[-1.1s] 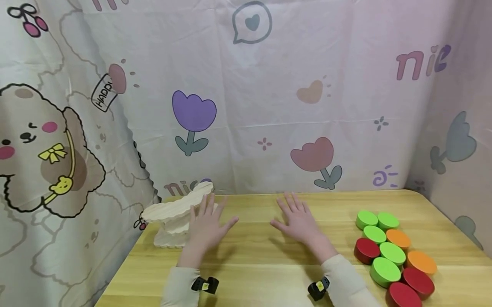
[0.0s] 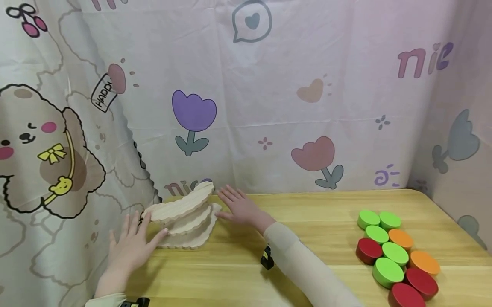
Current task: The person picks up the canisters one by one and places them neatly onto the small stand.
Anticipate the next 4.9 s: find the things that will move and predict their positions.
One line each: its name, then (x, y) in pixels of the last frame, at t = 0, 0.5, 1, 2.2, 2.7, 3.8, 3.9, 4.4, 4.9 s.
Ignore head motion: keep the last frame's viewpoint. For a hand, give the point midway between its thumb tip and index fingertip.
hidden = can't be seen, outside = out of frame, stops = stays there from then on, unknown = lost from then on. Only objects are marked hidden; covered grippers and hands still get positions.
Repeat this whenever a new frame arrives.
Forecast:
three-tier wooden stand: (184, 217) (184, 217) (186, 216) (225, 214) (252, 213) (283, 213) stops
right hand: (211, 204) (204, 197) (206, 198) (245, 199) (272, 198) (308, 201) (309, 202) (341, 216) (375, 258)

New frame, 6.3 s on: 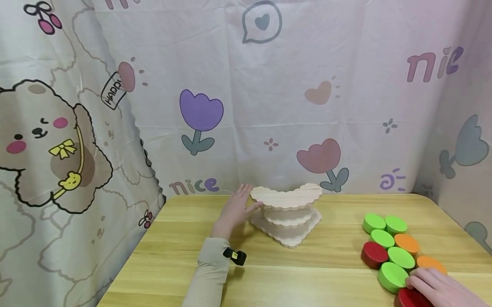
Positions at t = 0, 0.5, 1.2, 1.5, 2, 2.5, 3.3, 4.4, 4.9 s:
red round canister: (412, 299) (409, 298) (371, 285) (357, 274) (334, 256) (313, 238) (286, 210) (269, 189) (262, 187)
right hand: (406, 306) outside (365, 291) (350, 279) (327, 259) (306, 240) (280, 212) (262, 190) (254, 187)

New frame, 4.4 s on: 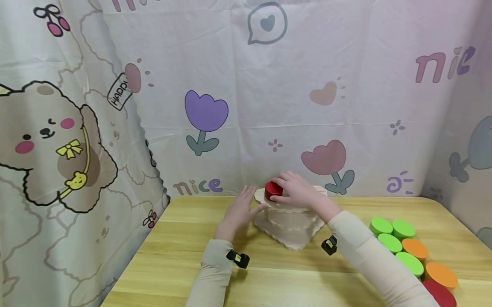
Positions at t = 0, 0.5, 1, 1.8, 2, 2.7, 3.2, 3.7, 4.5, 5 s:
red round canister: (274, 191) (266, 189) stops
right hand: (267, 192) (258, 188) (257, 187) (279, 198) (290, 208) (335, 240) (375, 256) (410, 271) (420, 295) (426, 300)

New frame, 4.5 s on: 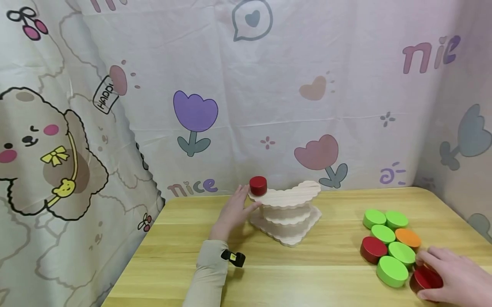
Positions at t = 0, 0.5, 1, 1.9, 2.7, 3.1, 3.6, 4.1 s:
red round canister: (426, 282) (427, 285) (424, 278) (380, 253) (336, 236) (322, 229) (304, 218) (291, 200)
right hand: (413, 284) (419, 288) (416, 280) (372, 252) (329, 239) (315, 231) (298, 219) (284, 201)

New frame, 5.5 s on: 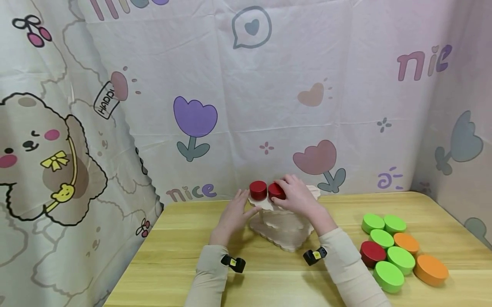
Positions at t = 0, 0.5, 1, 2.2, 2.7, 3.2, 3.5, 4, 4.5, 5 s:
green round canister: (388, 276) (388, 276) (388, 276) (388, 276) (388, 276) (388, 276) (388, 276) (387, 275) (387, 274) (383, 267)
right hand: (269, 191) (267, 191) (269, 194) (310, 229) (337, 245) (359, 262) (368, 269) (376, 279) (376, 278) (372, 269)

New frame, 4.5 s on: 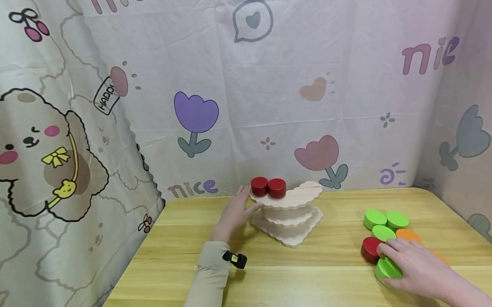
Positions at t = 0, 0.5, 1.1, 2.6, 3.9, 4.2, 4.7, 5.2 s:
green round canister: (389, 271) (385, 264) (359, 246) (308, 198) (295, 188) stops
right hand: (378, 274) (374, 266) (349, 247) (299, 200) (286, 188) (287, 188) (298, 191) (322, 207)

